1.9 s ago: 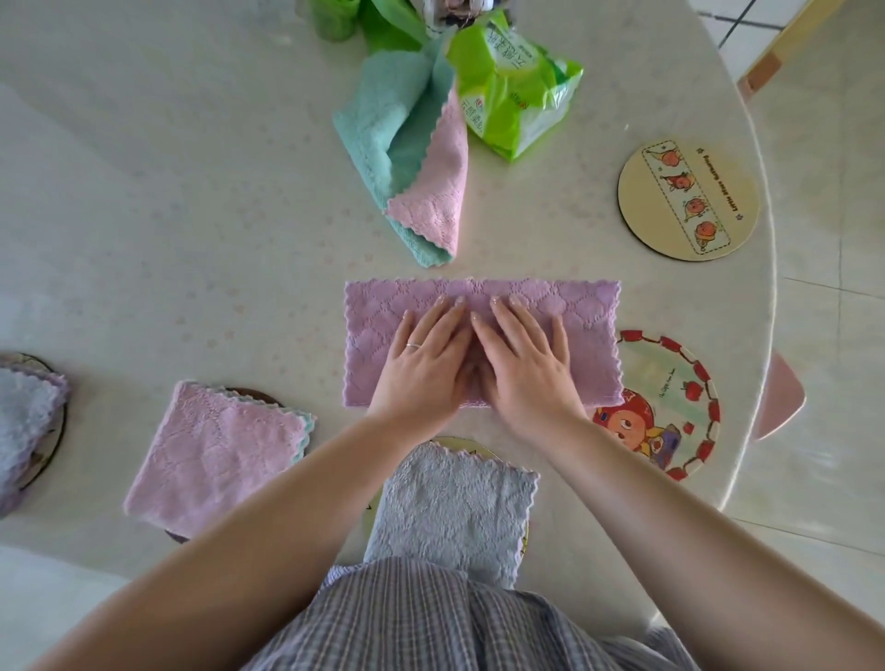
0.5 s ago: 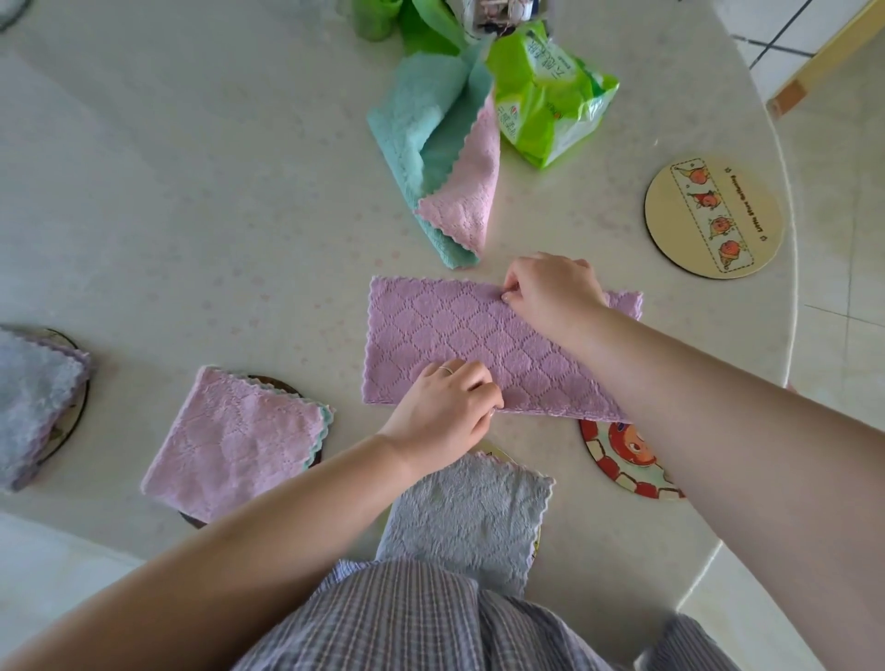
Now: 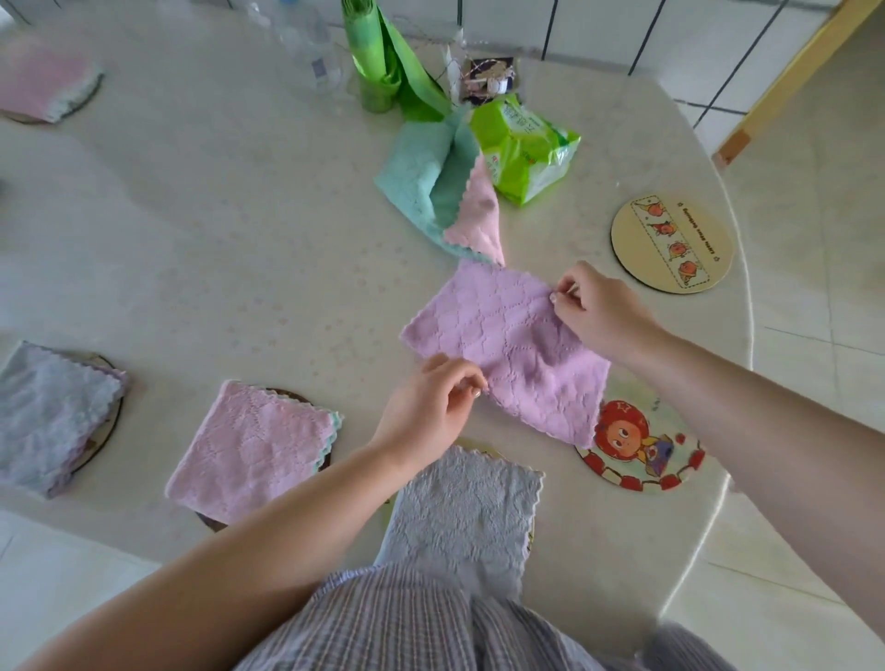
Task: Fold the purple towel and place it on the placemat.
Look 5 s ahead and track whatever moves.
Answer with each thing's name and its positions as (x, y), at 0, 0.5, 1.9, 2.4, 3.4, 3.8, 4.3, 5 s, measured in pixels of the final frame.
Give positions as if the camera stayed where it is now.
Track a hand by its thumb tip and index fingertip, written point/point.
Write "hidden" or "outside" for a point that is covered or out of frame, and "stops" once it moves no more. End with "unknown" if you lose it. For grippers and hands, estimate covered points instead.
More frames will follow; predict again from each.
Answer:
purple towel: (512, 349) (596, 461) (635, 455) (637, 453) (608, 378) (600, 372) (608, 370) (599, 374)
left hand: (471, 387)/(484, 390) (552, 458)/(552, 413) (599, 539)/(591, 506) (589, 576)/(600, 516) (560, 367)/(558, 380) (546, 355)/(540, 357) (584, 366)/(564, 343) (593, 381)/(538, 339)
right hand: (553, 293)/(560, 293) (653, 433)/(646, 427) (735, 516)/(694, 498) (724, 522)/(694, 497) (655, 345)/(649, 351) (630, 329)/(629, 328) (637, 337)/(628, 317) (646, 377)/(630, 328)

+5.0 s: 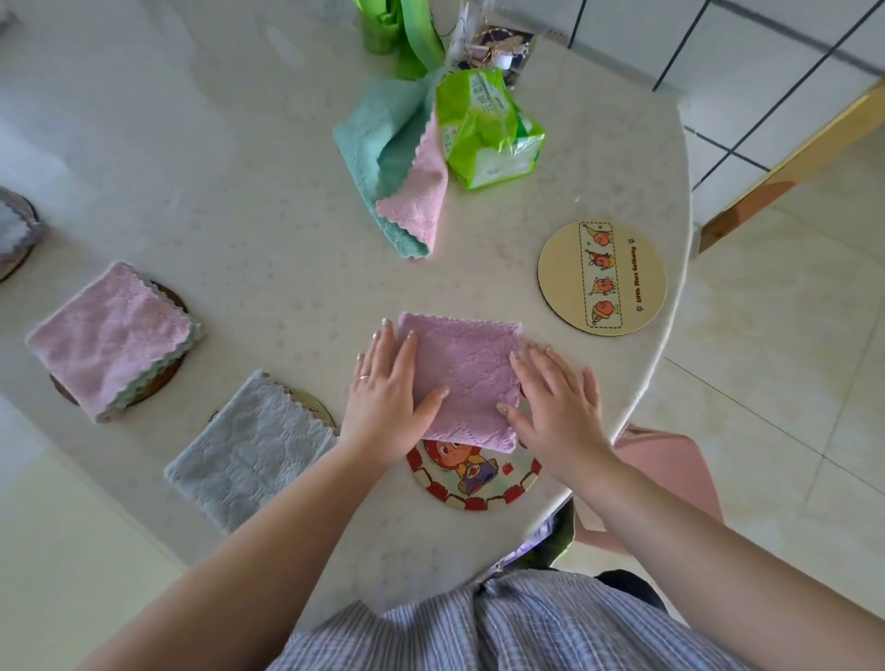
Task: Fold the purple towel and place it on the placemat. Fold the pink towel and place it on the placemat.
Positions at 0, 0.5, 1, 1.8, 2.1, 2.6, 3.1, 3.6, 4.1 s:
purple towel: (460, 379) (456, 375) (487, 439) (475, 434) (484, 434) stops
pink towel with green back: (394, 163) (394, 163) (394, 163) (394, 163) (394, 163) (400, 162) (398, 151) (441, 195) (459, 339)
left hand: (444, 382)/(412, 324) (410, 354)/(425, 351) (442, 473)/(450, 461) (464, 509)/(462, 469) (439, 382)/(442, 360) (441, 299)/(417, 252) (405, 244)/(368, 201) (326, 200)/(264, 134) (185, 373)/(156, 363)
right hand: (500, 397)/(514, 346) (491, 395)/(494, 345) (529, 410)/(504, 371) (517, 455)/(493, 417) (470, 351)/(456, 337) (429, 259)/(413, 247) (452, 217)/(424, 184) (537, 138)/(496, 28) (662, 253)/(639, 149)

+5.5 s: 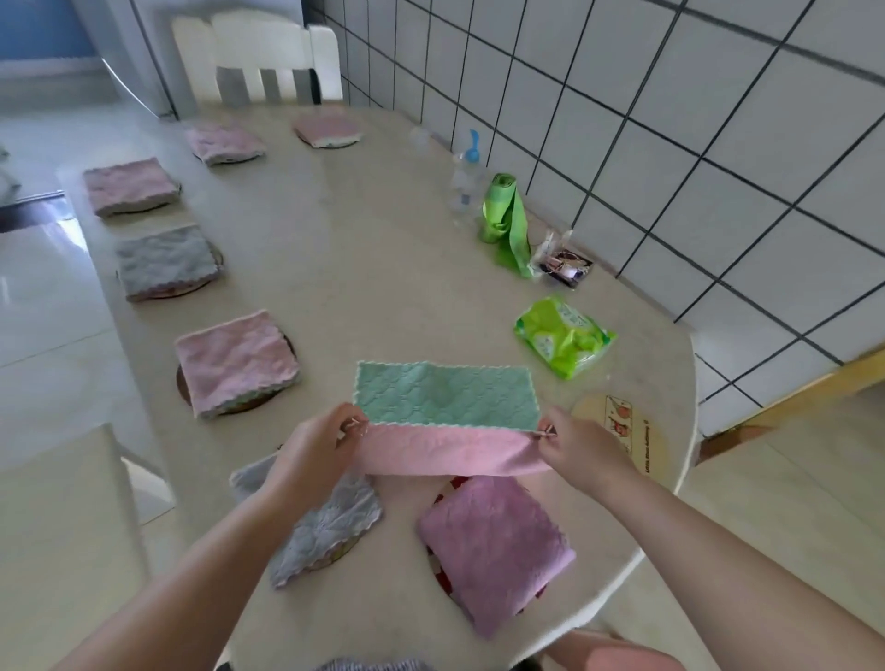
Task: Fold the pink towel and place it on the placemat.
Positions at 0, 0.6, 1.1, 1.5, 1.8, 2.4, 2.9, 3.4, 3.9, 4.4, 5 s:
pink towel with green back: (447, 421) (448, 406) (448, 403) (450, 398) (451, 400) (446, 395) (438, 391) (424, 376) (425, 364) (416, 361) (412, 362)
left hand: (356, 431)/(366, 425) (355, 377)/(354, 362) (360, 363)/(354, 354) (375, 360)/(371, 351) (449, 420)/(441, 389) (448, 442)/(455, 436) (426, 421)/(428, 424) (388, 420)/(404, 395) (413, 397)/(419, 384) (389, 380)/(383, 397) (380, 361)/(381, 379)
right hand: (545, 433)/(542, 423) (523, 380)/(527, 379) (515, 362)/(525, 366) (513, 368)/(513, 358) (457, 413)/(460, 392) (464, 383)/(457, 379) (457, 357)/(450, 361) (458, 372)/(461, 369) (463, 383)/(446, 373) (444, 374)/(454, 386) (445, 354)/(456, 362)

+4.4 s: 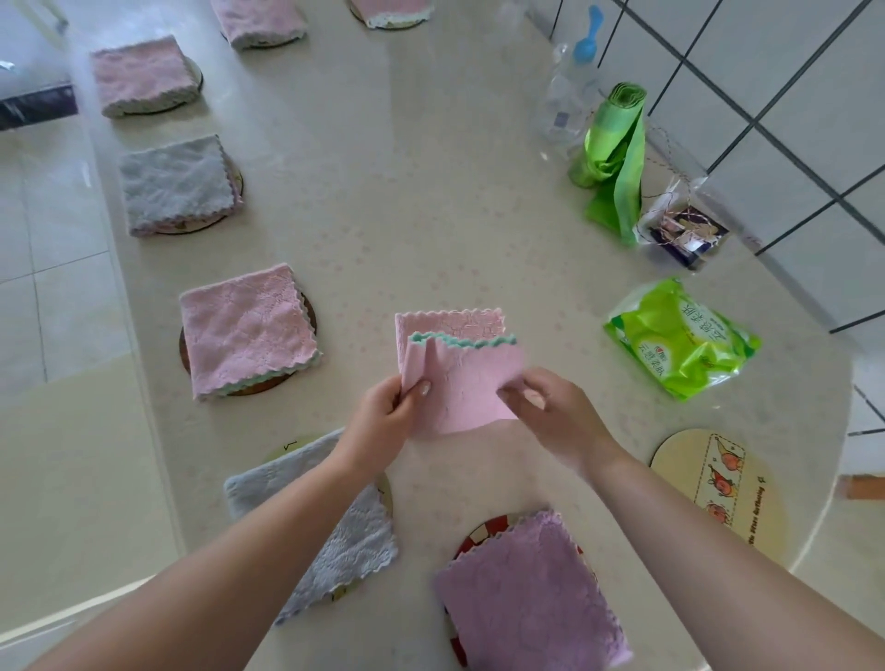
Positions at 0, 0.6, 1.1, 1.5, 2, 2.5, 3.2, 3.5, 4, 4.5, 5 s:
pink towel with green back: (460, 374) (457, 360) (460, 357) (457, 359) (454, 362) (465, 398) (713, 535) (733, 500) (706, 492) (732, 507) (711, 497)
left hand: (424, 384)/(412, 409) (417, 348)/(416, 368) (451, 365)/(459, 339) (448, 369)/(419, 317) (406, 360)/(399, 351) (417, 407)/(421, 383) (671, 558)/(678, 521) (698, 530)/(699, 495) (650, 514)/(658, 481) (737, 577)/(738, 526) (735, 641)/(742, 571)
right hand: (496, 390)/(506, 408) (501, 348)/(514, 364) (497, 336)/(498, 316) (470, 368)/(477, 323) (496, 376)/(513, 346) (513, 409)/(526, 387) (766, 573)/(752, 541) (794, 524)/(781, 503) (787, 523)/(791, 509) (805, 551)/(814, 513) (765, 604)/(745, 530)

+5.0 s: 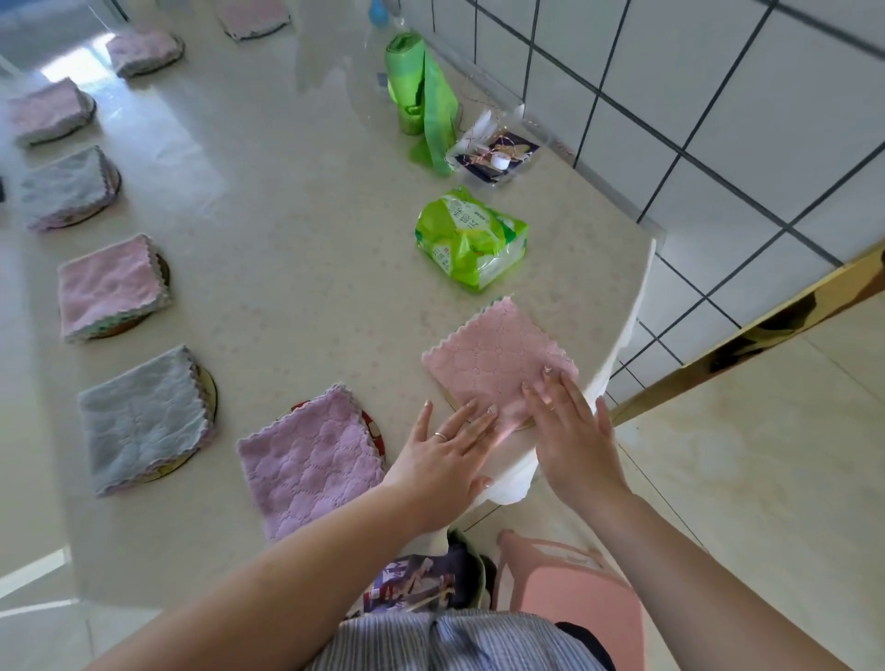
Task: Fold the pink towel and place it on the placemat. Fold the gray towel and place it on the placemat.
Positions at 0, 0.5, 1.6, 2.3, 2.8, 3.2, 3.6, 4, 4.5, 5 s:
purple towel: (310, 461) (310, 461) (320, 465) (326, 463) (343, 465) stops
left hand: (491, 471)/(502, 416) (267, 484)/(277, 464) (239, 440)/(241, 436) (263, 513)/(280, 449) (74, 546)/(98, 521) (77, 430)/(78, 424) (115, 383)/(134, 376) (131, 381)/(144, 371) (113, 394)/(149, 369) (83, 421)/(163, 374)
right hand: (555, 454)/(533, 392) (444, 498)/(440, 463) (378, 480)/(384, 469) (301, 550)/(337, 483) (109, 616)/(123, 576) (115, 514)/(127, 483) (126, 471)/(157, 442) (125, 457)/(165, 441) (102, 454)/(149, 427) (95, 492)/(146, 447)

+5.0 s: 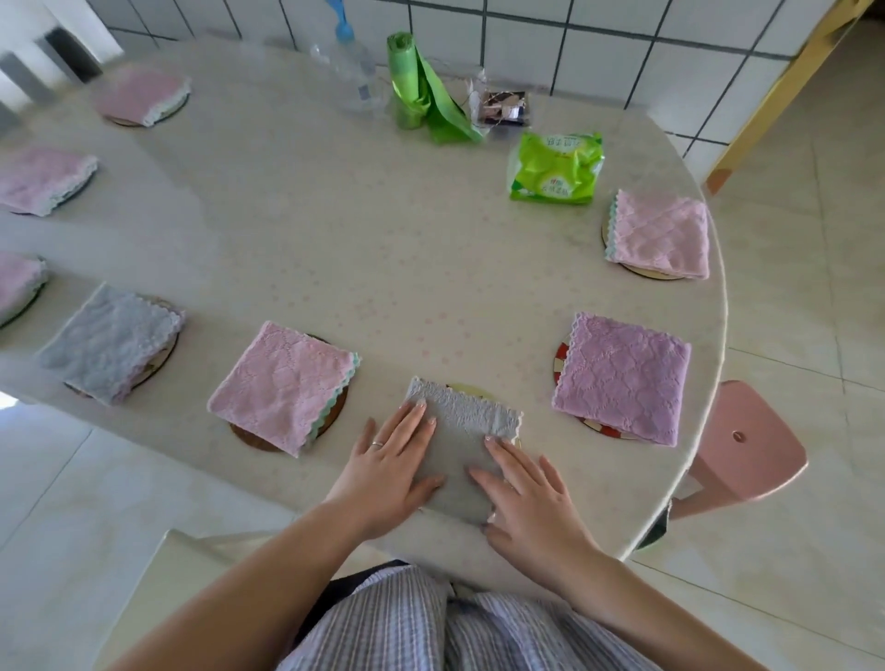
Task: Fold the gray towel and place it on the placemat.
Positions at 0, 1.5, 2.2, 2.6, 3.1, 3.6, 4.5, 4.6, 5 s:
pink towel with green back: (283, 386) (295, 394) (311, 392) stops
pink towel with green back: (18, 284) (18, 284) (18, 284) (18, 284) (18, 284) (18, 284) outside (6, 302) (12, 301)
left hand: (446, 470)/(429, 412) (232, 384)/(193, 384) (185, 348)/(186, 354) (58, 337)/(58, 336) (82, 328)/(73, 333) (84, 327)/(61, 330) outside outside outside
right hand: (485, 533)/(475, 476) (309, 422)/(315, 416) (263, 374)/(255, 364) (200, 349)/(190, 346) (152, 352)/(149, 360) (151, 355)/(153, 366) (2, 287)/(10, 292) (14, 288)/(13, 294) (15, 288)/(14, 298)

